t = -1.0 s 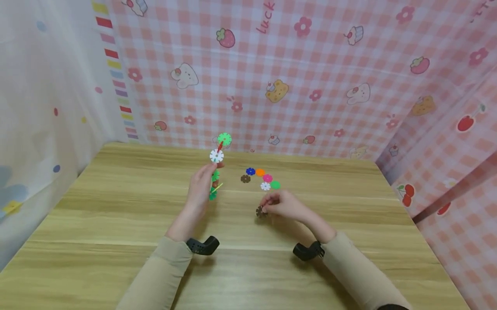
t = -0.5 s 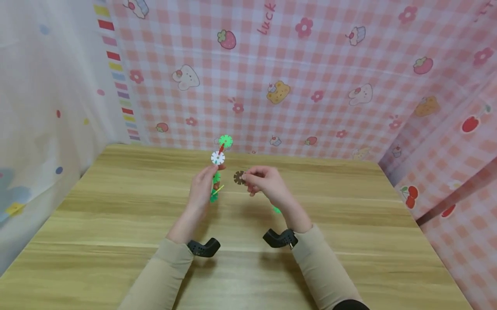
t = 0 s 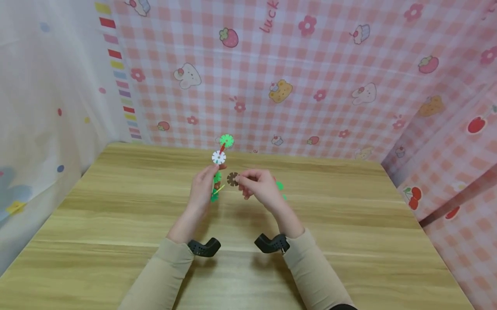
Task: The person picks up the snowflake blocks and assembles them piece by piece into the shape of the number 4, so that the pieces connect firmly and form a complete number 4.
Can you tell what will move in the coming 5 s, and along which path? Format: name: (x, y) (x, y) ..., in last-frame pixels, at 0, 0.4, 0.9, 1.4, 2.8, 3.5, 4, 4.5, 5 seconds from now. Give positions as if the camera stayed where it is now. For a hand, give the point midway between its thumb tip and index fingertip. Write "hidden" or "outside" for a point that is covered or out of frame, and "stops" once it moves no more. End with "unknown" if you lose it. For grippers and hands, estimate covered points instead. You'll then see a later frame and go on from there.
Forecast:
green snowflake block: (283, 197) (283, 197) (283, 197) (283, 197) (283, 197) (283, 197) (281, 198) (280, 196) (265, 178)
right hand: (236, 179) (232, 181) (232, 182) (231, 183) (260, 174) (277, 194) (278, 196) (277, 194) (262, 176)

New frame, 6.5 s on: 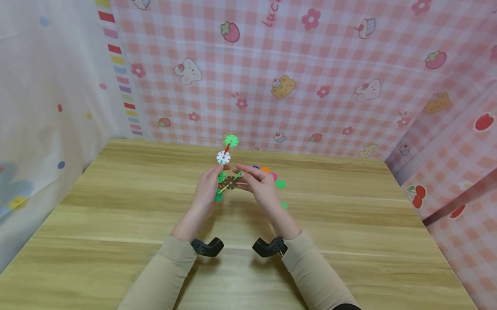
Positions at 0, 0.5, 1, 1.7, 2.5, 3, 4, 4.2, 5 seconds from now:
green snowflake block: (284, 206) (284, 206) (284, 206) (284, 206) (281, 206) (282, 207) (254, 167) (250, 166) (244, 168)
right hand: (238, 169) (236, 171) (238, 168) (269, 190) (278, 203) (279, 204) (253, 162) (251, 162) (244, 164)

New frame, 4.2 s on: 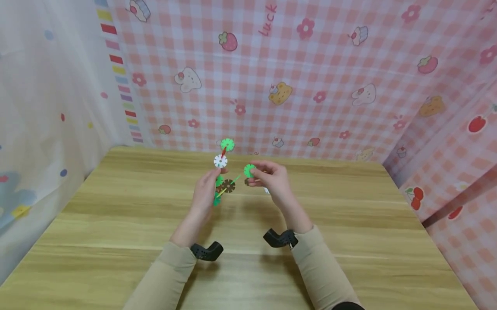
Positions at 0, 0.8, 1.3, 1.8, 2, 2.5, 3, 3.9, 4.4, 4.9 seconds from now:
green snowflake block: (249, 171) (243, 173) stops
green snowflake block: (279, 188) (279, 188) (279, 188) (279, 188) (279, 188) (279, 188) (279, 188) (278, 186) (279, 187) (270, 172)
right hand: (250, 167) (243, 169) (242, 171) (240, 172) (242, 171) (252, 165) (272, 168) (276, 185) (277, 184) (270, 168)

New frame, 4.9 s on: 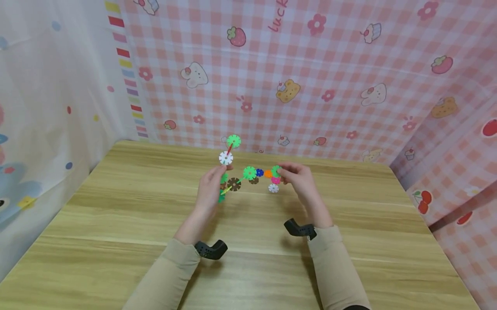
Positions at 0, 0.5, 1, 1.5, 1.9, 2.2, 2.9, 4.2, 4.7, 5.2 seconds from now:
green snowflake block: (276, 171) (266, 166) (262, 167) (260, 167) (258, 168) (257, 170) (254, 172) (258, 172) stops
right hand: (275, 167) (267, 164) (263, 165) (261, 165) (258, 162) (256, 165) stops

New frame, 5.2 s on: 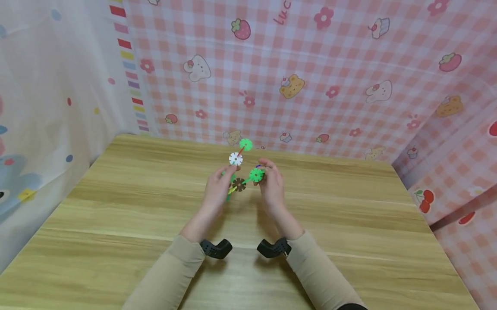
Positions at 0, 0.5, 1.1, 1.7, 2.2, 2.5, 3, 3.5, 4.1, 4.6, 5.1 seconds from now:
left hand: (238, 166) (238, 167) (241, 170) (240, 169) (242, 168) (246, 173) (248, 178) (248, 179) (237, 166) stops
right hand: (260, 163) (258, 167) (259, 167) (259, 169) (259, 166) (260, 166) (261, 169) (260, 170) (255, 166) (253, 178) (255, 176)

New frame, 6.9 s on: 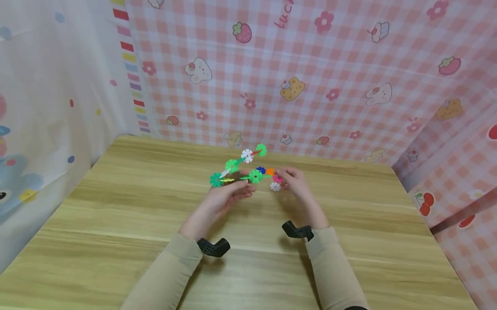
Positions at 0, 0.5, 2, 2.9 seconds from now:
white snowflake block: (275, 186) (274, 185) (274, 170) (268, 175)
right hand: (273, 171) (272, 183) (271, 171) (265, 176)

